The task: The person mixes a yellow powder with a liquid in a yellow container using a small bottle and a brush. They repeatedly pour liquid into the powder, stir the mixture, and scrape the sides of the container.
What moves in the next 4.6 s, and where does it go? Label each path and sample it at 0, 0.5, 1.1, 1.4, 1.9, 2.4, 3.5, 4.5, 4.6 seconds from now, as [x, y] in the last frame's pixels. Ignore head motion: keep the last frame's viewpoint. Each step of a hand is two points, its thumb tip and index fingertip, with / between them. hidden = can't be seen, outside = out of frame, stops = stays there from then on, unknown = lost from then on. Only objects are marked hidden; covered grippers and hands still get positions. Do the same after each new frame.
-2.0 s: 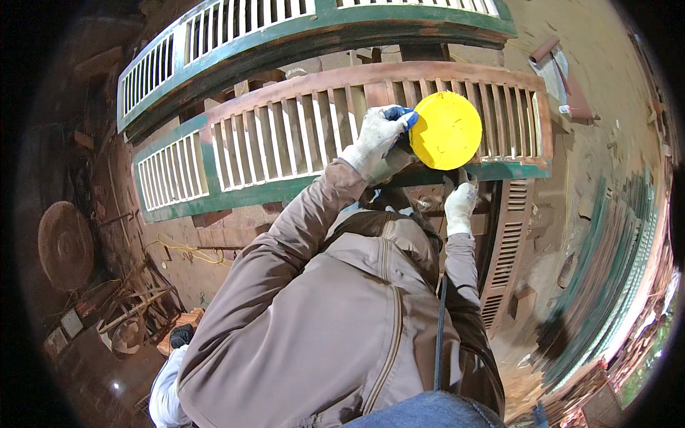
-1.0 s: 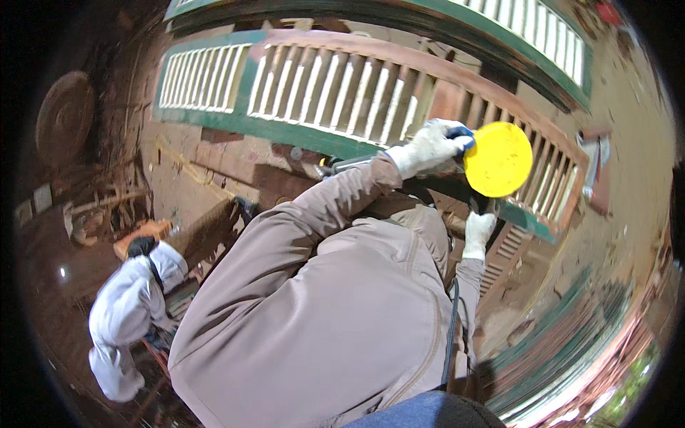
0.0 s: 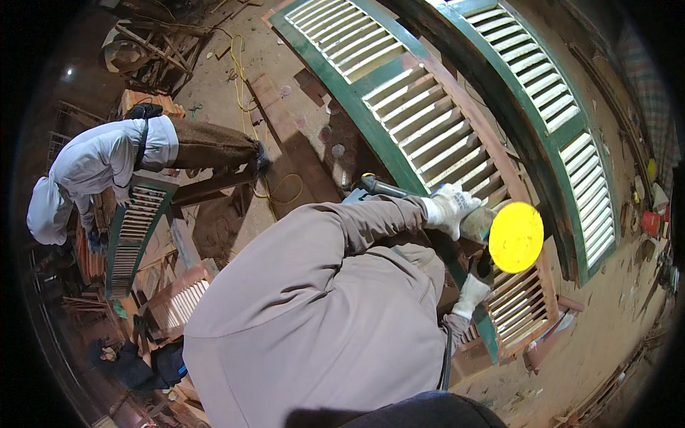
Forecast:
angle grinder with yellow pad: [497, 230] [467, 134] [465, 138] [467, 133] [483, 212] [495, 203] [503, 221] [479, 209] [482, 207]
left hand: [454, 236]/[473, 206] [434, 156]/[441, 118] [449, 158]/[461, 130] [448, 157]/[462, 128] [456, 222]/[484, 199] [468, 215]/[475, 210] [478, 236]/[500, 205] [459, 228]/[479, 193] [457, 228]/[477, 192]
right hand: [474, 257]/[483, 261] [461, 202]/[488, 199] [363, 281]/[371, 294] [345, 271]/[347, 280] [313, 266]/[311, 272] [287, 285]/[287, 280] [266, 271]/[267, 266] [336, 381]/[338, 376] [333, 378]/[335, 374]

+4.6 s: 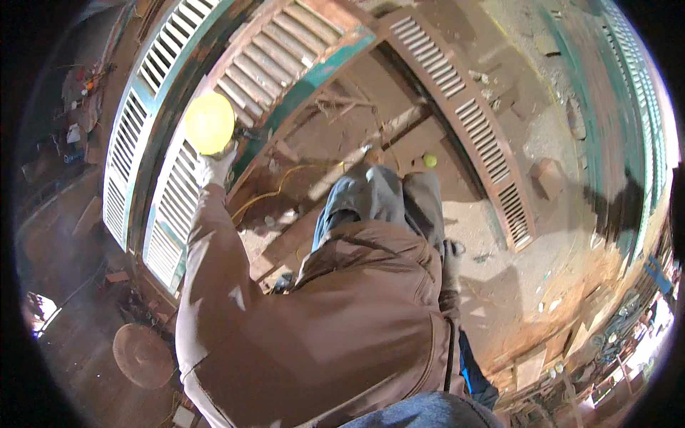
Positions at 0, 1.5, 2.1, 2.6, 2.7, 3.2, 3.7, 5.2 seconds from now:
angle grinder with yellow pad: [215, 136] [218, 162] [287, 153] outside outside outside outside outside
left hand: [238, 150]/[208, 144] [241, 153]/[229, 157] [308, 152]/[308, 153] outside outside outside outside outside
right hand: [451, 239]/[452, 233] [487, 41]/[489, 44] [492, 13]/[495, 16] outside outside outside outside outside

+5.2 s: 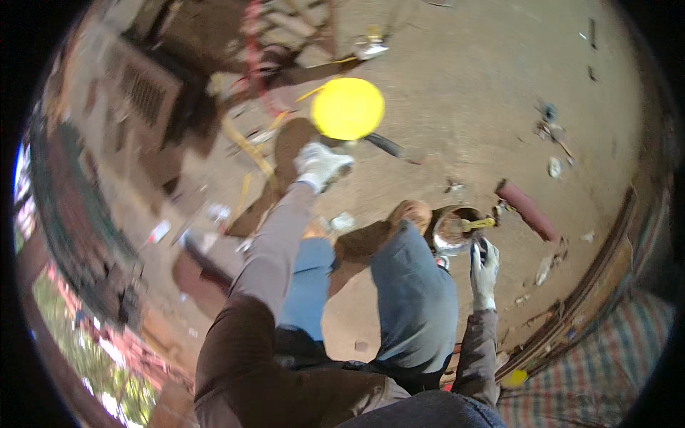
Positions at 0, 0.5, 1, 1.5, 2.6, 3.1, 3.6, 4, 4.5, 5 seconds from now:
angle grinder with yellow pad: [342, 123] [323, 102] [326, 105] [325, 111] [335, 121] [342, 125] [348, 119] stops
small round black sanding pad: [548, 111] [548, 111] [552, 100] [512, 125] [458, 156] [416, 127] [364, 96] stops
left hand: [349, 164]/[323, 155] [352, 119]/[330, 113] [342, 129]/[310, 124] [342, 129]/[309, 126] [347, 159]/[351, 168] [356, 167]/[362, 174] [363, 163]/[369, 170] [366, 163]/[370, 170] stops
right hand: [474, 245]/[481, 236] [536, 127]/[549, 127] [540, 95]/[551, 101] [506, 124]/[516, 118] [456, 161]/[469, 145] [426, 122]/[425, 111] [371, 95]/[375, 80] [368, 98]/[376, 83] [365, 99]/[375, 84] [363, 100]/[374, 86]

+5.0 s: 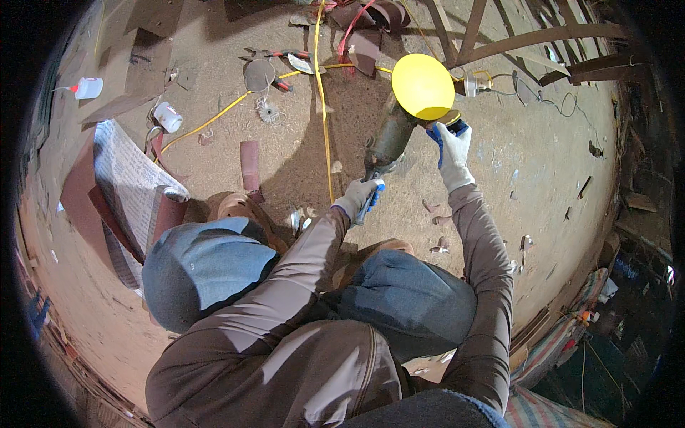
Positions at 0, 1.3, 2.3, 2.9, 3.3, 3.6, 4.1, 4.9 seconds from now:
angle grinder with yellow pad: [398, 126] [401, 126] [403, 130] [402, 129] [403, 128] [405, 129] [429, 109] [393, 131]
small round black sanding pad: [447, 121] [462, 133] [449, 120] [450, 118] [448, 121] [438, 145] [432, 151] [422, 162]
brown sandpaper disc: [364, 51] [364, 51] [364, 51] [364, 51] [364, 51] [364, 51] [357, 38] [409, 77]
left hand: [381, 183]/[378, 190] [387, 182]/[380, 192] [385, 194]/[376, 185] [385, 194]/[375, 187] [385, 193]/[378, 187] [386, 194]/[377, 186] [389, 196]/[379, 192] [400, 100]/[400, 86]
right hand: [434, 122]/[449, 119] [469, 134]/[468, 126] [440, 123]/[450, 115] [436, 122]/[452, 116] [435, 126]/[450, 119] [425, 155]/[437, 146] [347, 69]/[362, 43] [453, 98]/[443, 84]

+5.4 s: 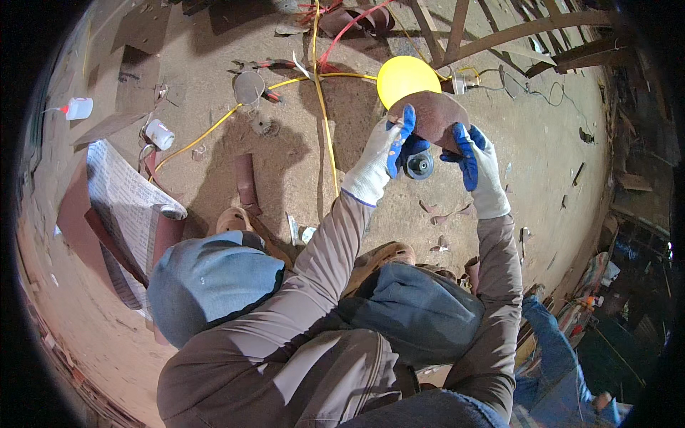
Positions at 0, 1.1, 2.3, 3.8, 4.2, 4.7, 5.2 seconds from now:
angle grinder with yellow pad: [400, 91] [400, 91] [400, 91] [388, 132] stops
brown sandpaper disc: [430, 118] [452, 150] [445, 151] [463, 127] [457, 113] [446, 104] [428, 99]
left hand: [413, 109]/[419, 109] [444, 135]/[450, 144] [399, 138]/[428, 143] [383, 180]/[373, 182] [389, 184]/[387, 191] [390, 185]/[384, 188] [393, 189]/[384, 190]
right hand: [458, 127]/[448, 124] [457, 156]/[463, 124] [439, 161]/[457, 133] [465, 125]/[469, 116] [459, 114]/[462, 102] [449, 109]/[451, 97] [434, 101]/[433, 89]

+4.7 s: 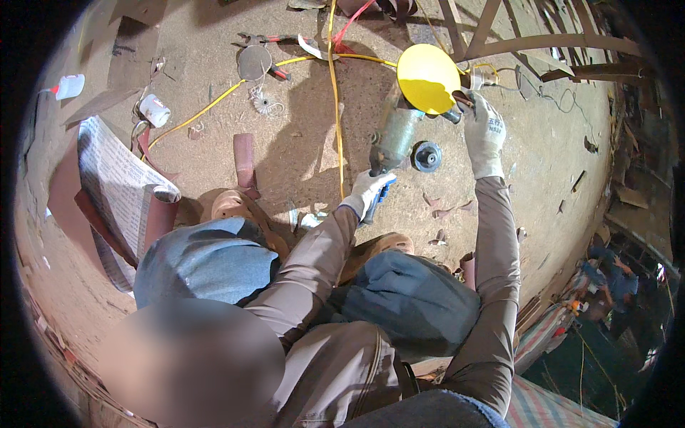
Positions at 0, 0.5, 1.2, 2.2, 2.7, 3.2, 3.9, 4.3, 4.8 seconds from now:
brown sandpaper disc: [463, 101] [445, 92] [442, 89] [443, 105] [445, 88] [440, 85] [439, 103] [412, 124] [473, 116]
right hand: [467, 107]/[470, 94] [453, 97]/[453, 84] [448, 95]/[449, 85] [446, 110]/[448, 104] [446, 91]/[446, 83] [443, 88]/[442, 81] [443, 111]/[441, 102] [417, 132]/[417, 119] [477, 113]/[483, 104]

